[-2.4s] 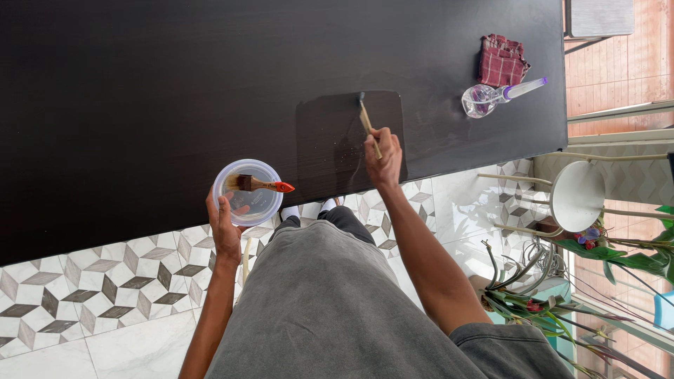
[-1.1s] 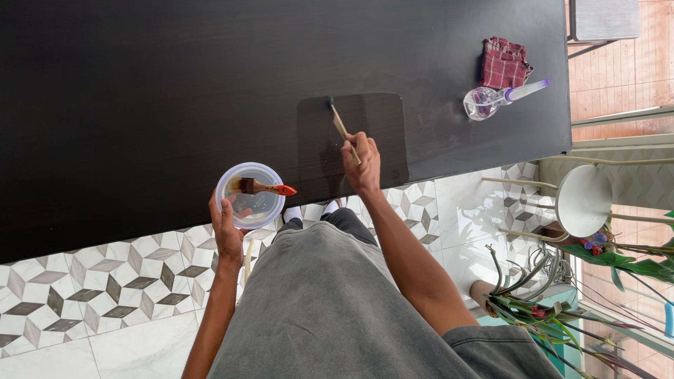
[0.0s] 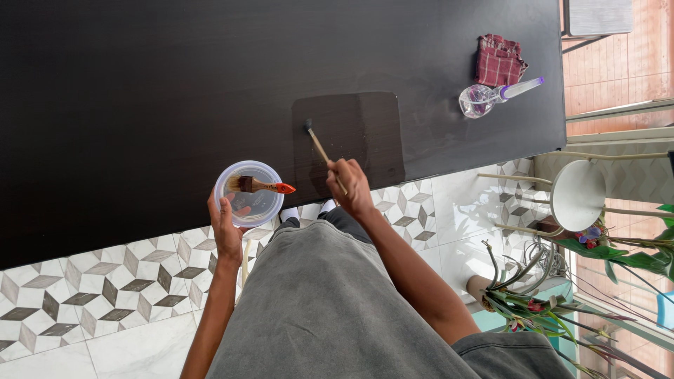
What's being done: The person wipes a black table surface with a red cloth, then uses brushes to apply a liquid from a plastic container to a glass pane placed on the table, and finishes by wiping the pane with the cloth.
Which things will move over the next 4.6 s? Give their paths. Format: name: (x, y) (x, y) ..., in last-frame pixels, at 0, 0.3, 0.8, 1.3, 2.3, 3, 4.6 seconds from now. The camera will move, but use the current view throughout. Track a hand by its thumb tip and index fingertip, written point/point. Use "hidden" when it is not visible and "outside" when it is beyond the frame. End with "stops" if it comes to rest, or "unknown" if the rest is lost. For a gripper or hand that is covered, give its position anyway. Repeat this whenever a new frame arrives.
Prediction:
clear round plastic container: (247, 195) (246, 193) (261, 183) (313, 163) (398, 38) (417, 9) (417, 9)
long wooden-handled brush: (325, 157) (359, 182) (366, 205) (365, 184) (451, 63) (459, 35) (459, 35)
short red-handled brush: (264, 185) (260, 184) (275, 178) (327, 159) (413, 33) (430, 6) (430, 6)
red plaid cloth: (499, 61) (499, 61) (499, 61) (499, 61) (499, 61) (515, 44) (332, 94)
left hand: (222, 201)/(220, 186) (221, 201)/(216, 185) (237, 183)/(234, 167) (287, 161)/(284, 150) (364, 46)/(358, 47) (396, 32)/(372, 35) (472, 278)/(508, 267)
right hand: (331, 172)/(333, 169) (363, 196)/(365, 195) (389, 213)/(383, 213) (365, 199)/(375, 167) (492, 90)/(489, 94) (513, 77)/(508, 77) (322, 115)/(327, 92)

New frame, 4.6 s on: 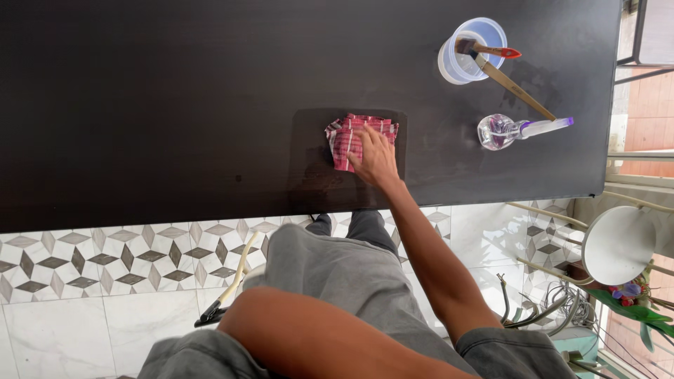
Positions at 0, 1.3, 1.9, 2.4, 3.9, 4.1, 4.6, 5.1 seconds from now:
red plaid cloth: (360, 141) (359, 135) (360, 139) (357, 175) (344, 226) (334, 173) (315, 141) (319, 139)
left hand: outside (356, 167)/(357, 136) (359, 166)/(358, 139) (358, 201)/(355, 175) (337, 232)/(339, 219) (327, 181)/(329, 162) (312, 178)/(313, 137) (312, 169)/(313, 139)
right hand: (349, 154)/(358, 131) (363, 153)/(365, 130) (361, 157)/(366, 133) (358, 192)/(362, 168) (350, 233)/(344, 211) (340, 183)/(336, 157) (315, 175)/(321, 137) (315, 160)/(321, 134)

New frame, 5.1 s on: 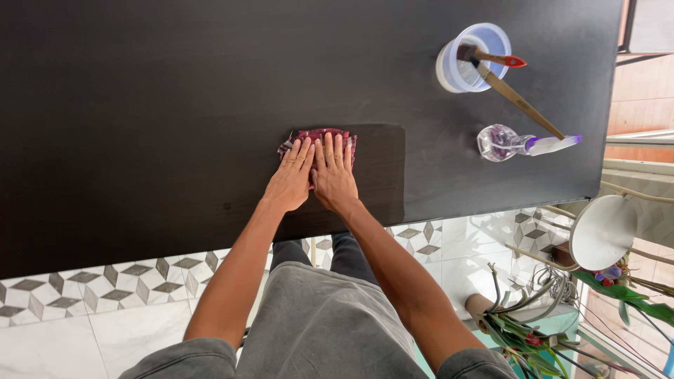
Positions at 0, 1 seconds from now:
red plaid cloth: (318, 151) (312, 224)
left hand: (309, 179)/(310, 148) (302, 245)/(305, 220)
right hand: (312, 171)/(318, 143) (311, 243)/(312, 216)

